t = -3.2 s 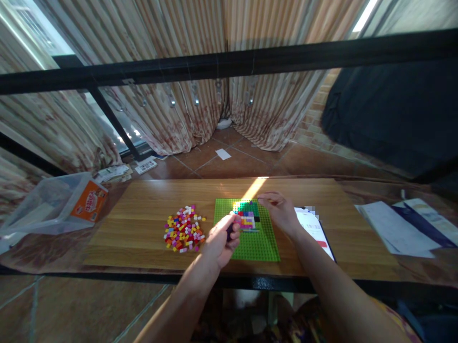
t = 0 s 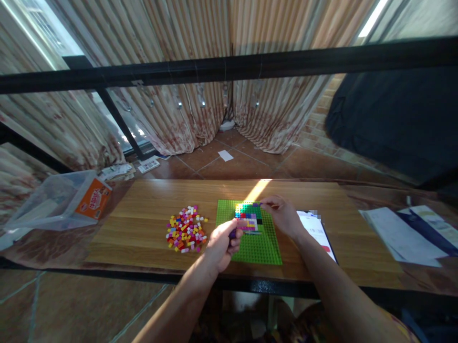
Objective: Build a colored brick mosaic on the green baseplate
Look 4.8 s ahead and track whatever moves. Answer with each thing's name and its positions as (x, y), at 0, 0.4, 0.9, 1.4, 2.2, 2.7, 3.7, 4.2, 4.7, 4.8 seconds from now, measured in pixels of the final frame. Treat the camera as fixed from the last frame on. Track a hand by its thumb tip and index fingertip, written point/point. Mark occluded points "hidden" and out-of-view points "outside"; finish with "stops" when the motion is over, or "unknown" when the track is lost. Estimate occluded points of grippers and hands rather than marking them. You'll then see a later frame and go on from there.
small purple brick: hidden hidden hidden hidden hidden (249, 220) (247, 220) (262, 208) (257, 205) (256, 205)
left hand: (240, 221)/(246, 224) (239, 221)/(244, 225) (238, 222)/(244, 225) (238, 227)/(243, 222) (244, 223)/(250, 213) (244, 219)/(243, 230) (252, 223)/(250, 227) (238, 223)/(235, 232) stops
right hand: (262, 204)/(259, 205) (260, 206)/(257, 205) (259, 206)/(255, 207) (256, 214)/(251, 213) (247, 228)/(242, 230) (251, 224)/(249, 222) (251, 225)/(246, 224) (263, 208)/(263, 208) (258, 207)/(260, 207) (258, 208)/(259, 208)

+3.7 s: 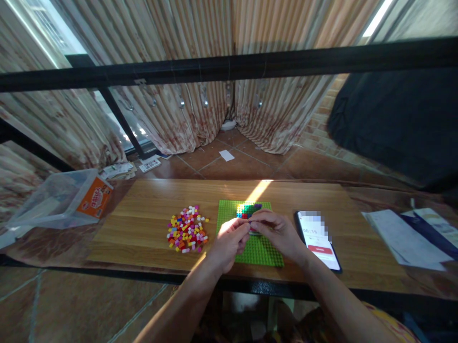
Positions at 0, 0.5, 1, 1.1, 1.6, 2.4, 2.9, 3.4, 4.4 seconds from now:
handful of purple bricks: hidden hidden hidden hidden hidden (232, 238) (241, 235) (242, 237) (236, 238)
small purple brick: (249, 221) (264, 208) (259, 206) (258, 206) (258, 205) (258, 208) hidden hidden hidden
small purple brick: hidden hidden hidden hidden hidden hidden hidden (247, 232) (259, 207)
left hand: (254, 224)/(251, 228) (239, 224)/(236, 233) (237, 224)/(236, 231) (237, 224)/(236, 231) (237, 224)/(235, 232) (232, 221)/(242, 226) (236, 220)/(245, 220) (243, 222)/(249, 221) (238, 225)/(246, 225)
right hand: (252, 225)/(248, 225) (264, 209)/(265, 208) (260, 208)/(261, 208) (259, 209)/(261, 208) (260, 208)/(258, 209) (270, 207)/(263, 205) (252, 234)/(241, 228) (250, 232)/(248, 234) (264, 208)/(260, 208)

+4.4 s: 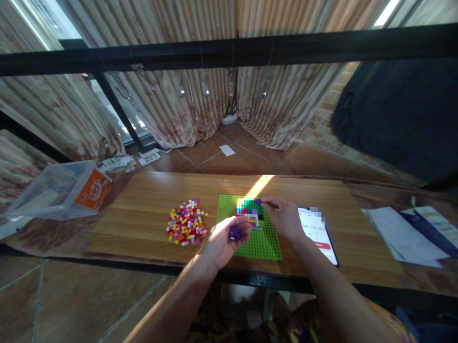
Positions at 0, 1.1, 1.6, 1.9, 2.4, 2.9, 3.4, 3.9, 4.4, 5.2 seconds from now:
handful of purple bricks: (235, 232) (235, 233) (233, 232) (238, 229) (239, 230) (228, 229) (237, 218) (237, 219) (238, 219) (241, 224)
small purple brick: hidden hidden hidden hidden (242, 224) (256, 200) (253, 202) (255, 201) hidden hidden
left hand: (238, 220)/(245, 220) (236, 221)/(244, 220) (230, 215)/(245, 217) (230, 210)/(246, 212) (233, 213)/(247, 213) (234, 216)/(240, 216) (245, 205)/(249, 206) (244, 206)/(249, 207) (233, 205)/(247, 204) (240, 209)/(248, 211)
right hand: (263, 203)/(259, 203) (261, 202)/(262, 202) (270, 196)/(270, 199) (255, 221)/(248, 216) (248, 227)/(240, 228) (260, 203)/(259, 201) (256, 203)/(256, 202) (255, 204)/(255, 199) (268, 203)/(264, 200) (254, 220)/(248, 219)

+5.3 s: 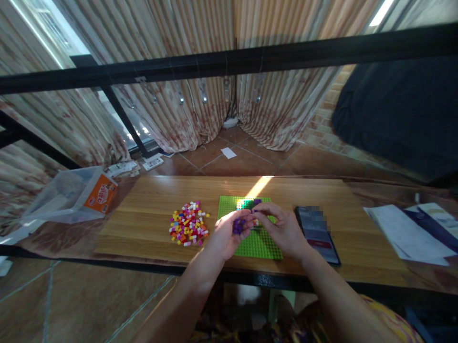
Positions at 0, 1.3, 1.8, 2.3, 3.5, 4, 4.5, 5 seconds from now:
small purple brick: (253, 212) (250, 199) (254, 198) (250, 199) hidden hidden hidden hidden
small purple brick: hidden hidden hidden hidden (238, 212) (245, 203) (251, 201) (252, 202)
left hand: (243, 212)/(248, 213) (250, 202)/(249, 211) (253, 201)/(252, 211) unknown
right hand: (257, 215)/(253, 213) (254, 201)/(245, 187) (255, 194)/(252, 191) (250, 197)/(248, 198) (241, 210)/(237, 214) (247, 205)/(243, 206) (254, 201)/(252, 203) (254, 201)/(253, 202)

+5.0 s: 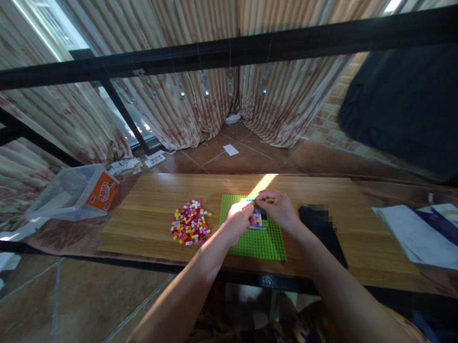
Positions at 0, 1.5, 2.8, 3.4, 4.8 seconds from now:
small purple brick: hidden (240, 210) (268, 195) (256, 199) hidden
left hand: (256, 207)/(259, 213) (236, 192)/(249, 215) unknown
right hand: (258, 200)/(256, 201) (246, 208)/(242, 209) (270, 194)/(266, 197) (260, 199)/(254, 199) (267, 192)/(262, 192)

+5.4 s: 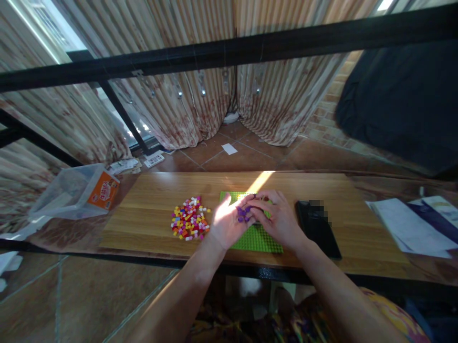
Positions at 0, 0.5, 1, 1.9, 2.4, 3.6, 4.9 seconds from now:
handful of purple bricks: (243, 214) (236, 218) (224, 221) (220, 226) (221, 226) (243, 221) hidden
small purple brick: (248, 209) (263, 199) (261, 200) (261, 198) (260, 198) hidden hidden
small purple brick: hidden hidden hidden hidden hidden (246, 216) (259, 198)
left hand: (229, 193)/(252, 195) (233, 199)/(246, 202) (226, 207)/(235, 208) (222, 212)/(229, 214) (224, 212)/(231, 213) (229, 198)/(251, 200) (255, 202)/(261, 204)
right hand: (254, 209)/(246, 205) (265, 202)/(261, 202) (266, 204)/(261, 202) (261, 201)/(262, 200) (261, 200)/(263, 199) (250, 219)/(244, 216) (262, 199)/(259, 198)

